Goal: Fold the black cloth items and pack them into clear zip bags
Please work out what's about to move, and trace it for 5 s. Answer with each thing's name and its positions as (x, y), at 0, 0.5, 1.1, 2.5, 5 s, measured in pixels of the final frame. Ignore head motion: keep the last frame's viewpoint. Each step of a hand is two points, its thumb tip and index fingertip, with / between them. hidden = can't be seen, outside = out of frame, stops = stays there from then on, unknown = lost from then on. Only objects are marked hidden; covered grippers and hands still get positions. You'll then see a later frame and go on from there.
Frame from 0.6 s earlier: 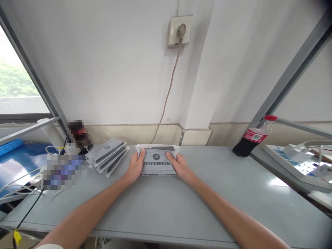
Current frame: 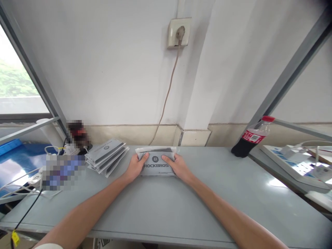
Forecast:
frosted ROCKBROS zip bag: (157, 162) (157, 162) (158, 152) (155, 169) (163, 152)
stack of packed zip bags: (107, 157) (107, 157) (107, 157) (107, 157) (115, 157)
left hand: (150, 153)/(150, 157) (145, 150)/(148, 158) (144, 152)/(145, 151) (155, 168)/(156, 157) (116, 148)/(109, 156)
right hand: (162, 156)/(162, 156) (169, 149)/(171, 161) (171, 152)/(171, 148) (157, 168)/(155, 157) (167, 155)/(165, 156)

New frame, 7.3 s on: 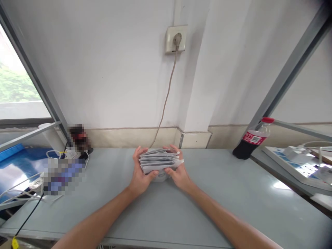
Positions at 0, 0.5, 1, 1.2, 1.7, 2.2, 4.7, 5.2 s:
stack of packed zip bags: (160, 161) (161, 160) (162, 156) (158, 153) (158, 155) (158, 154) (156, 174) (158, 177)
left hand: (157, 171)/(142, 147) (161, 171)/(148, 150) (161, 168)/(146, 151) (160, 167)/(147, 152) (156, 165)/(147, 152) (143, 162)/(143, 151) (144, 153)/(142, 149) unknown
right hand: (165, 168)/(170, 146) (165, 163)/(170, 153) (167, 159)/(171, 148) (164, 159)/(167, 152) (165, 161)/(169, 150) (173, 160)/(170, 152) unknown

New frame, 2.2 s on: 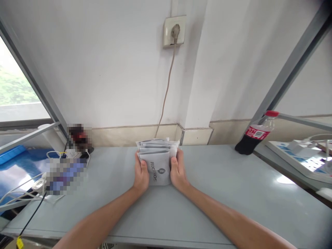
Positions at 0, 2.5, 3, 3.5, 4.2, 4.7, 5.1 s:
frosted ROCKBROS zip bag: (158, 169) (156, 169) (158, 172) (160, 173) (160, 170) (163, 172) (164, 173)
stack of packed zip bags: (158, 152) (157, 173) (159, 175) (160, 177) (160, 173) (164, 177) (164, 177)
left hand: (142, 161)/(143, 150) (144, 152)/(142, 148) unknown

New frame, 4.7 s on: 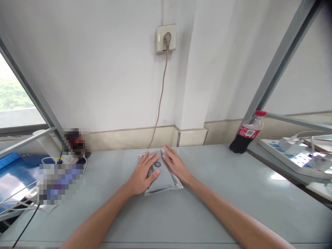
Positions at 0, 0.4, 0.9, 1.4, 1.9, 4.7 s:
frosted ROCKBROS zip bag: (161, 174) (162, 175) (162, 175) (160, 171) (149, 166) (166, 177)
stack of packed zip bags: (161, 178) (161, 178) (161, 178) (160, 175) (149, 174) (154, 157)
left hand: (159, 172)/(161, 157) (163, 182)/(160, 158) (163, 183)/(161, 161) (160, 177)/(156, 157) (140, 155)/(134, 150) (157, 172)/(147, 154)
right hand: (163, 156)/(161, 147) (162, 157)/(158, 151) (161, 160)/(157, 154) (165, 156)/(166, 157) (160, 161)/(153, 161) (161, 169)/(160, 153)

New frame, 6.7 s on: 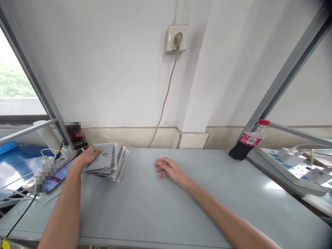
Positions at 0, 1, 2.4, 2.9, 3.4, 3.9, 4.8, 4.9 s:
frosted ROCKBROS zip bag: (103, 158) (155, 182) (145, 174) (145, 173) (147, 173) (152, 175) (144, 175) (143, 175)
left hand: (104, 148)/(98, 149) (149, 173)/(153, 174) (146, 165)/(146, 156) (144, 163)/(143, 154) (144, 160)/(141, 152) (148, 164)/(149, 158) (140, 167)/(146, 163) (144, 166)/(144, 162)
right hand: (158, 161)/(156, 162) (160, 167)/(158, 168) (158, 183)/(159, 184) (158, 172)/(158, 177) (153, 170)/(148, 166) (160, 169)/(159, 172) (178, 150)/(178, 150) (171, 158)/(172, 159)

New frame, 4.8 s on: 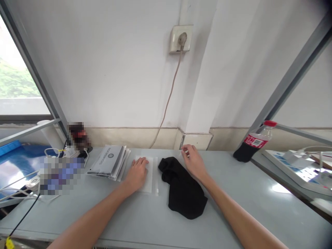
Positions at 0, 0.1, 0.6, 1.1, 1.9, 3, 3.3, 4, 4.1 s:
frosted ROCKBROS zip bag: (147, 176) (146, 176) (143, 173) (118, 194) stops
black cloth face covering: (184, 188) (184, 188) (175, 175) (167, 178) (166, 167) (174, 208) (173, 186) (185, 174) (187, 175)
left hand: (143, 168)/(149, 164) (147, 167)/(147, 163) (144, 166)/(146, 157) (158, 172)/(161, 170) (143, 168)/(151, 164) (151, 167)/(155, 167) (141, 158)/(142, 152) (156, 175)/(154, 169) (156, 174)/(156, 170)
right hand: (182, 152)/(181, 152) (174, 159)/(176, 161) (181, 155)/(180, 152) (169, 179)/(162, 157) (180, 153)/(176, 148) (168, 168)/(167, 170) (185, 152)/(187, 149) (194, 160)/(192, 151) (192, 157)/(190, 150)

